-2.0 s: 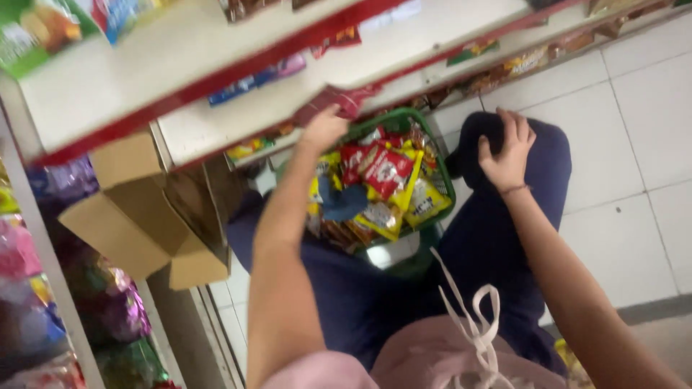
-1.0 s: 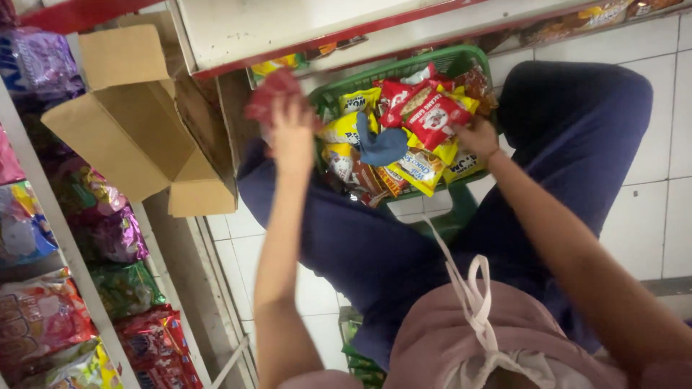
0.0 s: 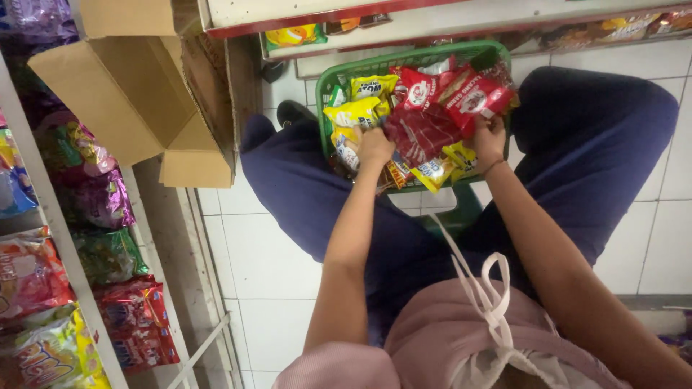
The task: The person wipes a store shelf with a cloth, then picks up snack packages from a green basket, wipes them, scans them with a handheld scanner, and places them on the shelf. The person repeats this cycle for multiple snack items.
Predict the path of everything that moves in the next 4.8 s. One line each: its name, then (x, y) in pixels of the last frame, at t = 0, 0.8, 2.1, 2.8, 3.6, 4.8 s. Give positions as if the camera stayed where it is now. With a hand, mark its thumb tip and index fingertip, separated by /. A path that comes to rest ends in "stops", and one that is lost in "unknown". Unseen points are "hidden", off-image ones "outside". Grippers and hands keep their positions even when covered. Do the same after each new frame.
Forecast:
blue cloth: (412, 147) (471, 161) (565, 214) (408, 159) (386, 143) (362, 134)
red Kacang Garing packet: (476, 97) (490, 117) (490, 117) (490, 117) (460, 126) (380, 117)
left hand: (390, 142)/(380, 136) (459, 147)/(461, 134) (524, 223)/(524, 196) (413, 172)/(412, 157) (396, 154)/(385, 126) (372, 139)/(362, 115)
right hand: (479, 113)/(483, 109) (497, 145)/(507, 131) (595, 224)/(592, 217) (503, 139)/(502, 124) (440, 137)/(447, 120) unknown

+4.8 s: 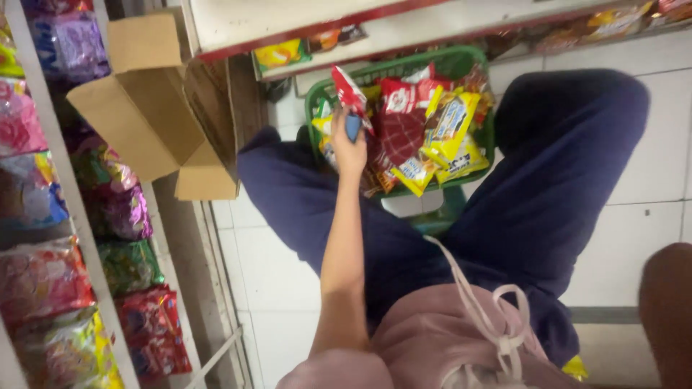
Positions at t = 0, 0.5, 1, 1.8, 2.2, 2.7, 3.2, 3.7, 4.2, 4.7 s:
blue cloth: (354, 125) (420, 109) (317, 102) (307, 149) (281, 150) (275, 140) (276, 130) (270, 138) (454, 195) (632, 151)
green plastic basket: (400, 122) (400, 122) (400, 122) (404, 140) (413, 135) (436, 104) (427, 100) (427, 106) (415, 132) (415, 132)
red Kacang Garing packet: (350, 95) (439, 125) (450, 112) stops
left hand: (362, 128)/(350, 106) (412, 126)/(430, 99) (337, 115)/(328, 89) (316, 151)/(310, 145) (296, 152)/(288, 138) (293, 144)/(284, 127) (290, 131)/(279, 116) (283, 134)/(268, 117) (444, 244)/(429, 187) (382, 153)/(395, 102)

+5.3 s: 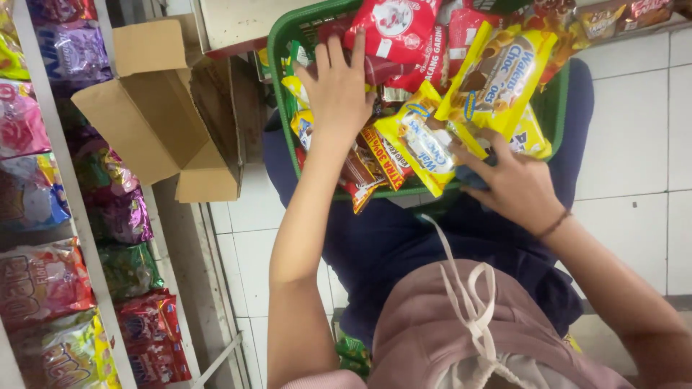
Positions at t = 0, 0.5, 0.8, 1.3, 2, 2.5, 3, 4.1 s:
dark red checked cloth: (373, 63) (344, 49) stops
blue cloth: (471, 173) (496, 167) (557, 180) (590, 187) (590, 177) (584, 173) (565, 172) (618, 126)
yellow Walens Choco Soes packet: (422, 140) (435, 144) (481, 146) (599, 104) (602, 91) (592, 84) (568, 82) (586, 66)
yellow Walens Choco Soes packet: (500, 76) (503, 69) (537, 71) (514, 69) stops
red and brown cereal snack packet: hidden hidden (423, 158) (421, 161) (396, 76) (372, 86) (352, 84) (352, 84)
left hand: (369, 90)/(359, 30) (382, 137)/(383, 115) (405, 118)/(401, 102) (426, 162)/(403, 119) (424, 105)/(429, 94) (409, 116)/(406, 110) (409, 111)/(406, 98) (383, 129)/(376, 117)
right hand: (467, 188)/(456, 144) (486, 171)/(481, 148) (542, 179)/(544, 164) (611, 154)/(636, 142) (600, 145)/(607, 141) (589, 138)/(592, 133) (569, 138)/(574, 139) (594, 107)/(603, 104)

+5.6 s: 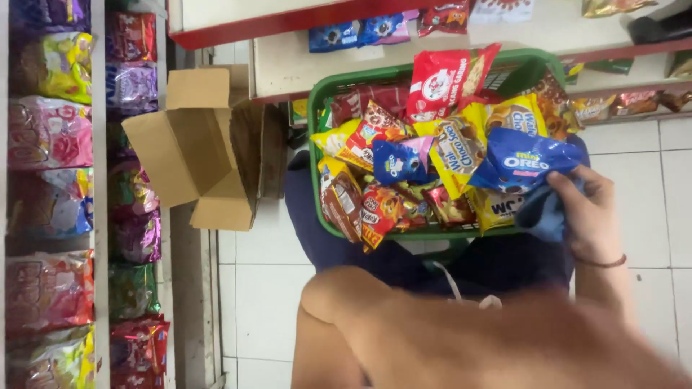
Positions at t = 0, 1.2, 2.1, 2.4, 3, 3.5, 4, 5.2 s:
blue cloth: (544, 213) (511, 242) (494, 183) (484, 150) (514, 216) (522, 204) (465, 177) (495, 226)
blue Mini Oreo bag: (524, 162) (495, 201) (506, 167) (515, 183) (516, 192) (489, 164) (520, 195) (493, 179)
left hand: (494, 293)/(538, 234) (451, 189)/(448, 157) (509, 206)/(516, 172) (478, 172)/(479, 135) (491, 243)/(495, 213) (500, 232)/(506, 203) (475, 226)/(461, 181) (483, 241)/(495, 205)
right hand: (551, 176)/(548, 175) (509, 197)/(507, 175) (518, 203)/(505, 173) (543, 194)/(519, 175) (564, 192)/(530, 178) (539, 208)/(502, 176) (537, 197)/(535, 160) (535, 198)/(496, 184)

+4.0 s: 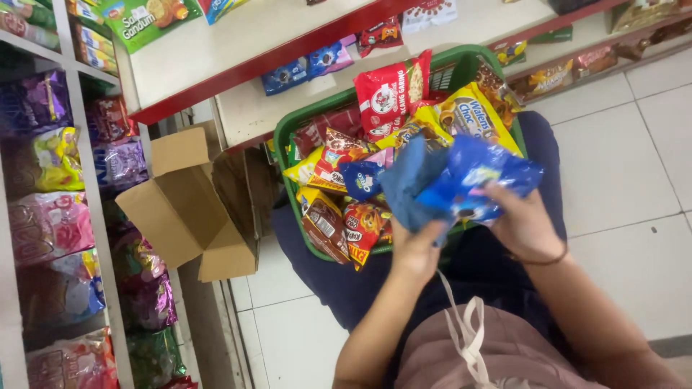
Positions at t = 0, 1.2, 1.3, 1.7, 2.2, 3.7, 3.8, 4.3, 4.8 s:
dark red checked cloth: (324, 128) (324, 128) (324, 128) (324, 128) hidden (443, 153) (440, 168) (393, 157) (423, 199)
blue cloth: (411, 184) (448, 221) (444, 236) (462, 205) (385, 159) stops
blue Mini Oreo bag: (479, 179) (453, 170) (464, 177) (466, 155) (511, 154) (471, 169) (460, 145) (470, 154) (457, 150)
left hand: (446, 221)/(423, 181) (457, 233)/(454, 198) (452, 244)/(454, 213) (454, 220)/(466, 185) (353, 134)/(344, 109) (488, 201)/(476, 155) (478, 200)/(467, 165) (428, 190)/(411, 164) (438, 204)/(414, 187)
right hand: (492, 177)/(484, 142) (494, 178)/(458, 173) (511, 166)/(467, 158) (498, 175)/(475, 166) (529, 146)/(514, 127) (466, 162)/(435, 159) (480, 154)/(449, 149) (531, 149)/(480, 129) (468, 171)/(461, 134)

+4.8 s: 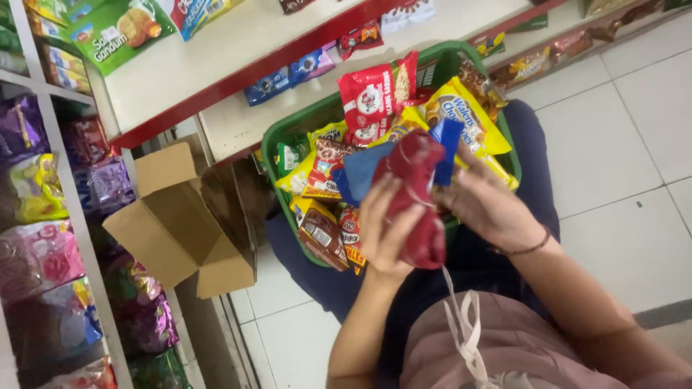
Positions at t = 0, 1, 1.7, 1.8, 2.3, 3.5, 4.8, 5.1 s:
dark red checked cloth: (416, 200) (419, 176) (338, 179) (343, 187) stops
blue Mini Oreo bag: (446, 149) (462, 158) (478, 153) (474, 151) (487, 168) (615, 187) (559, 150) (590, 147)
black handheld barcode scanner: outside outside outside outside outside outside (446, 263) (444, 233)
left hand: (429, 208)/(403, 194) (455, 221)/(440, 182) (394, 193)/(366, 165) (430, 200)/(403, 162) (469, 158)/(468, 152) outside (451, 313)/(435, 264) (447, 274)/(429, 234)
right hand: (458, 170)/(449, 133) (468, 167)/(434, 168) (521, 148)/(487, 123) (501, 159)/(487, 130) (492, 186)/(516, 114) (611, 190)/(603, 184) (559, 158)/(555, 145) (589, 154)/(585, 138)

